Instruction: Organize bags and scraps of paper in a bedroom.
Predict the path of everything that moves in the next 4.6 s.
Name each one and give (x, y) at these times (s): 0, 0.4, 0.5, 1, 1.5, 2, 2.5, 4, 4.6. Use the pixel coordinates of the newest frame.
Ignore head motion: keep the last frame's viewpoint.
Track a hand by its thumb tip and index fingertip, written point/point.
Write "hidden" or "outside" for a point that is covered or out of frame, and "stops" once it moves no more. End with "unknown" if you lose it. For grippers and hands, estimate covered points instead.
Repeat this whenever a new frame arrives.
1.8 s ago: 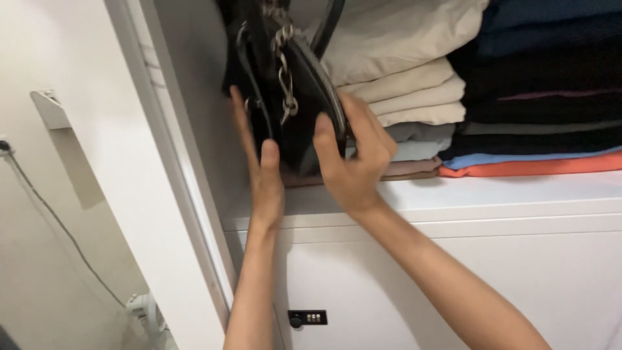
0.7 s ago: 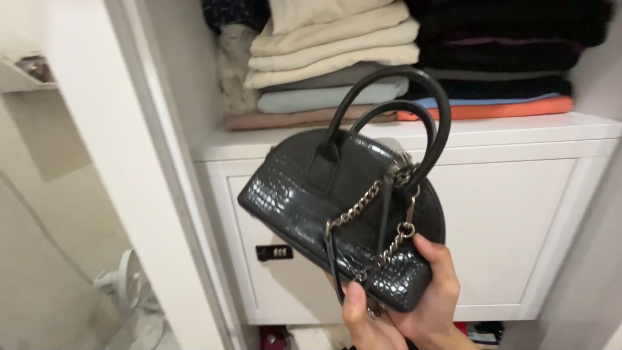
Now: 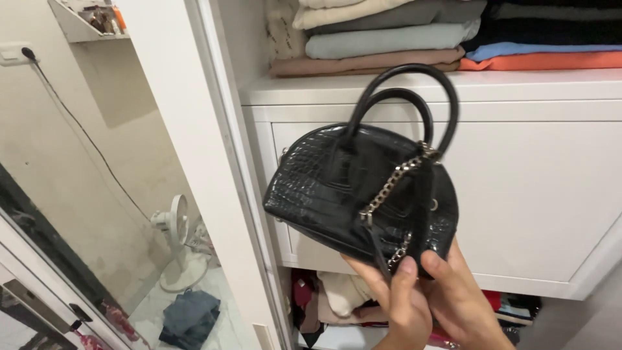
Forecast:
black crocodile-pattern handbag with chain: (362, 199) (417, 188) (427, 186) (364, 89) (320, 107) (303, 85) (288, 92) (282, 100) (282, 114)
left hand: (406, 262)/(344, 226) (448, 262)/(401, 210) (458, 272)/(396, 210) (391, 137)/(317, 82) (332, 58)/(313, 53) (288, 55)/(285, 57) (306, 106)/(266, 73) (302, 155)/(277, 125) (323, 179)/(301, 145)
right hand: (429, 251)/(417, 216) (457, 246)/(453, 221) (460, 244)/(461, 216) (388, 102)/(414, 70) (309, 124)/(323, 71) (299, 125)/(292, 103) (319, 145)/(333, 120) (310, 145)/(305, 105) (319, 159)/(320, 124)

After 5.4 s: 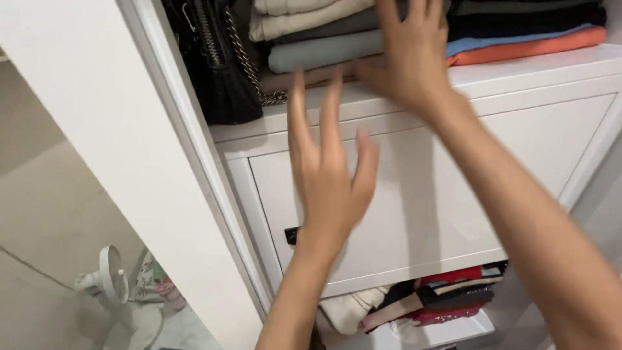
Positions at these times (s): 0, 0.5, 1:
left hand: (362, 129)/(330, 82) outside (416, 20)/outside
right hand: (349, 62)/outside (424, 43)/outside (458, 96)/(462, 65)

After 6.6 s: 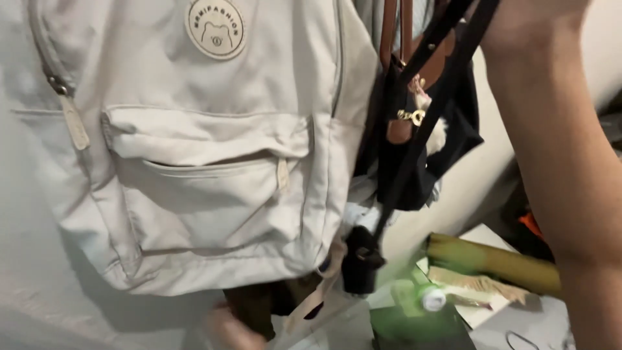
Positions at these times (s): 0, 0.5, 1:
small black crossbody bag: hidden (465, 349) (373, 324)
left hand: (221, 326)/(227, 319) (384, 318)/(414, 318) (340, 321)/(352, 317)

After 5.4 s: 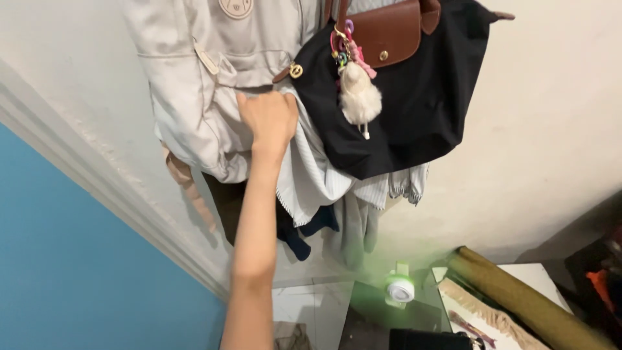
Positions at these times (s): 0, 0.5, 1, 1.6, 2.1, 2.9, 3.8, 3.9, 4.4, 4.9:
left hand: (286, 93)/(276, 105) (302, 115)/(266, 68) (447, 310)/(459, 279) outside outside outside outside outside outside outside

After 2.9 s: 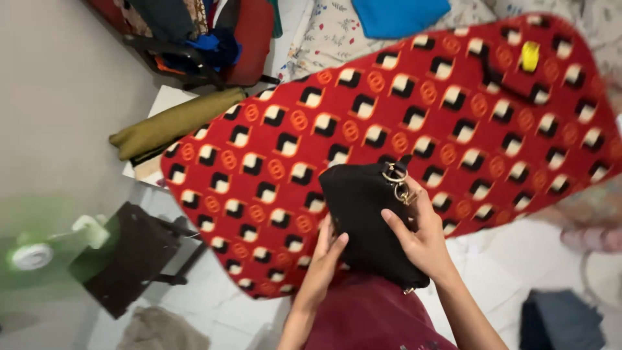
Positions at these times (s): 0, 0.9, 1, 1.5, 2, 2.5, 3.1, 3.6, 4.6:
small black crossbody bag: (371, 222) (425, 203) (423, 204) (424, 210) (425, 209) (424, 210) (421, 213) (427, 216) (421, 199)
short black leather strap: (498, 82) (498, 82) (498, 82) (498, 82) (494, 109) (442, 172) (477, 171) (456, 197) (449, 175)
left hand: (345, 235)/(337, 209) (409, 183)/(401, 171) (400, 181)/(397, 174) (382, 181)/(393, 178) (382, 180)/(393, 178) (382, 181)/(395, 178) (381, 182)/(391, 178) (396, 182)/(397, 177) (399, 155)/(399, 162)
right hand: (386, 213)/(401, 173) (428, 193)/(419, 171) (427, 190)/(419, 174) (481, 111)/(484, 99) (471, 113)/(472, 108) (429, 174)/(416, 176) (450, 140)/(433, 147) (425, 185)/(414, 183) (467, 201)/(459, 195)

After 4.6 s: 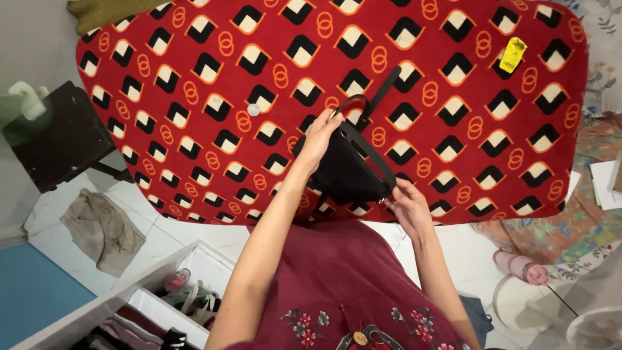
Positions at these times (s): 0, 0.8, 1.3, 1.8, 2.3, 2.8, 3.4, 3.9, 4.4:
small black crossbody bag: (348, 170) (335, 184) (312, 158) (316, 148) (318, 150) (316, 164) (260, 183) (293, 186) (292, 188)
short black leather strap: (372, 154) (369, 148) (311, 114) (324, 92) (327, 95) (323, 139) (321, 169) (343, 156) (357, 159)
left hand: (339, 116)/(339, 124) (324, 130)/(328, 137) (260, 106)/(271, 111) (282, 105)/(290, 101) (287, 104)/(294, 97) (282, 130)/(282, 123) (290, 161)/(285, 149) (326, 154)/(328, 141) (330, 154)/(338, 138)
right hand: (394, 187)/(390, 178) (377, 184)/(372, 177) (354, 129)/(344, 128) (374, 110)/(364, 107) (368, 116)/(361, 115) (374, 135)/(371, 134) (398, 169)/(400, 163) (381, 186)/(363, 160) (408, 180)/(406, 168)

